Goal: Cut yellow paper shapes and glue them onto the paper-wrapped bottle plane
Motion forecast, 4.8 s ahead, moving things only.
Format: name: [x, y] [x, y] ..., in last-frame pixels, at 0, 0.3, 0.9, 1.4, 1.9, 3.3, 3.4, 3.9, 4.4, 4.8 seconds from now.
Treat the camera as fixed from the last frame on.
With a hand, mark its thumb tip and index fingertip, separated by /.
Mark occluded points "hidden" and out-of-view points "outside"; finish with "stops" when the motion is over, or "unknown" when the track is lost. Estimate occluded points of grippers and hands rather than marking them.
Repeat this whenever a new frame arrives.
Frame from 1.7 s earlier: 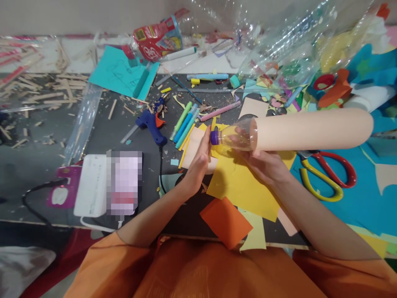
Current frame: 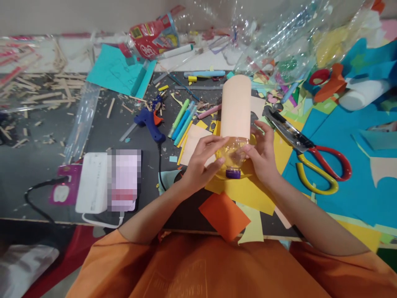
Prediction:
paper-wrapped plastic bottle with purple cap: [236, 124] [235, 128] [232, 130] [232, 130] [233, 129] [231, 148] stops
left hand: [223, 159]/[232, 139] [204, 138]/[213, 132] [207, 128]/[208, 126] [203, 123]/[206, 120] [205, 120]/[216, 119] [212, 112]/[208, 113] [213, 112]/[209, 113] [225, 132]/[220, 117] [217, 132]/[215, 125] [220, 137]/[220, 130]
right hand: [240, 144]/[251, 124] [237, 147]/[248, 115] [233, 150]/[239, 121] [234, 150]/[239, 121] [237, 149]/[243, 120] [235, 144]/[235, 123] [229, 136]/[228, 125] [220, 124]/[231, 132] [220, 128]/[227, 132] [218, 130]/[222, 135]

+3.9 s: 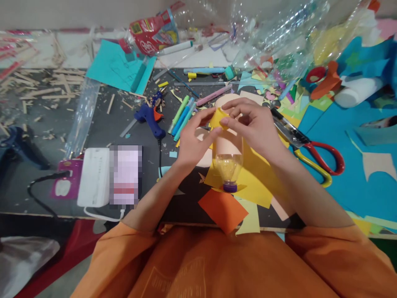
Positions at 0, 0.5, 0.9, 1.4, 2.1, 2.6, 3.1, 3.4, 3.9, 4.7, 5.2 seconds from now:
folded yellow paper tail piece: [218, 119] [220, 120] [220, 123] [219, 129] [222, 127] [219, 123] [223, 127] [222, 126] [220, 125] [195, 113] [206, 116]
left hand: [224, 127]/[219, 113] [216, 127]/[215, 120] [219, 132]/[219, 125] [219, 126]/[214, 129] [228, 132]/[220, 132] [215, 126]/[203, 119] [231, 143]/[225, 126] [219, 131]/[219, 120] [216, 131]/[218, 125] [200, 113]/[186, 103] [206, 115]/[192, 114]
right hand: [219, 120]/[229, 128] [219, 123]/[225, 127] [217, 125]/[221, 130] [218, 130]/[220, 134] [224, 125]/[226, 134] [223, 128]/[229, 135] [215, 128]/[241, 136] [216, 131]/[230, 136] [220, 128]/[224, 133] [234, 131]/[227, 138] [231, 137]/[223, 137]

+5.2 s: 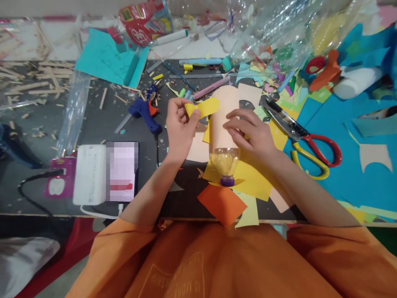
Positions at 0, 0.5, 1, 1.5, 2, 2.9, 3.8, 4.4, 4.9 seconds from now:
paper-wrapped plastic bottle with purple cap: [224, 134] [219, 140] [217, 148] [220, 148] [221, 146] stops
folded yellow paper tail piece: [203, 108] [199, 106] [219, 111] [225, 108] [221, 109] [221, 108] [222, 106] [221, 106] [224, 107]
left hand: [204, 107]/[189, 107] [204, 102]/[186, 106] [216, 113]/[210, 105] [224, 117]/[218, 107] [222, 139]/[220, 115] [218, 141]/[219, 113] [219, 141]/[221, 112] [218, 139]/[220, 117] [218, 139]/[222, 120]
right hand: [230, 130]/[221, 131] [215, 158]/[208, 134] [224, 156]/[208, 146] [222, 154]/[218, 126] [222, 154]/[218, 120] [220, 152]/[218, 116] [219, 153]/[214, 118] [218, 153]/[214, 120] [219, 153]/[213, 122]

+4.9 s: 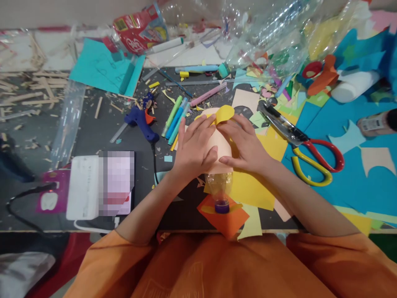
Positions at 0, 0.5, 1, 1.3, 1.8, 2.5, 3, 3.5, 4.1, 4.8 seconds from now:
folded yellow paper tail piece: [222, 115] [223, 116] [235, 138] [232, 153] stops
blue hot glue gun with orange trigger: [141, 119] [141, 119] [141, 119] [141, 119] [143, 117] [148, 108] [176, 122] [172, 120] [158, 118] [175, 125]
left hand: [217, 148]/[221, 128] [218, 149]/[219, 128] [219, 150]/[210, 122] [218, 148]/[210, 120] [159, 121]/[134, 133] [168, 120]/[161, 125] [187, 131]/[185, 144] [185, 130]/[174, 142] [172, 125]/[169, 139] [185, 134]/[181, 149]
right hand: [218, 162]/[211, 129] [217, 162]/[210, 126] [235, 145]/[230, 143] [229, 154]/[215, 146] [223, 164]/[213, 143] [221, 164]/[214, 145] stops

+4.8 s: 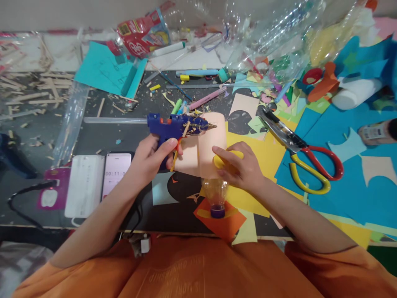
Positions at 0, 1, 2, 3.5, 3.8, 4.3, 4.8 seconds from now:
folded yellow paper tail piece: [228, 157] [227, 157] [228, 158] [229, 147] [238, 138] [226, 110] [221, 115]
blue hot glue gun with orange trigger: [171, 129] [158, 129] [137, 123] stops
left hand: [181, 138]/[178, 152] [171, 138]/[164, 153] [192, 154]/[194, 154] [211, 164]/[222, 160] [217, 167]/[226, 161] stops
right hand: [218, 168]/[212, 150] [217, 168]/[210, 149] [229, 165]/[215, 145] [227, 146]/[226, 145] [238, 133]/[236, 136] [217, 109]/[225, 112] [218, 111]/[224, 114]

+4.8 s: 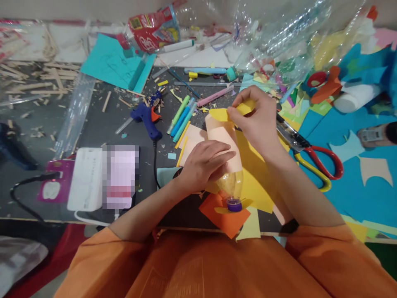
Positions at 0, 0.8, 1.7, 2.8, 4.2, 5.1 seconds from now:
folded yellow paper tail piece: [231, 112] [221, 117] [221, 118] [220, 116] [221, 116] [224, 116]
left hand: [224, 162]/[236, 156] [222, 163]/[236, 156] [227, 164]/[219, 124] [223, 158]/[220, 123] [224, 164]/[212, 115] [224, 157]/[218, 116]
right hand: [228, 108]/[234, 110] [232, 104]/[232, 93] [223, 145]/[227, 122] [219, 149]/[217, 125] [218, 150]/[235, 113] [218, 150]/[235, 110]

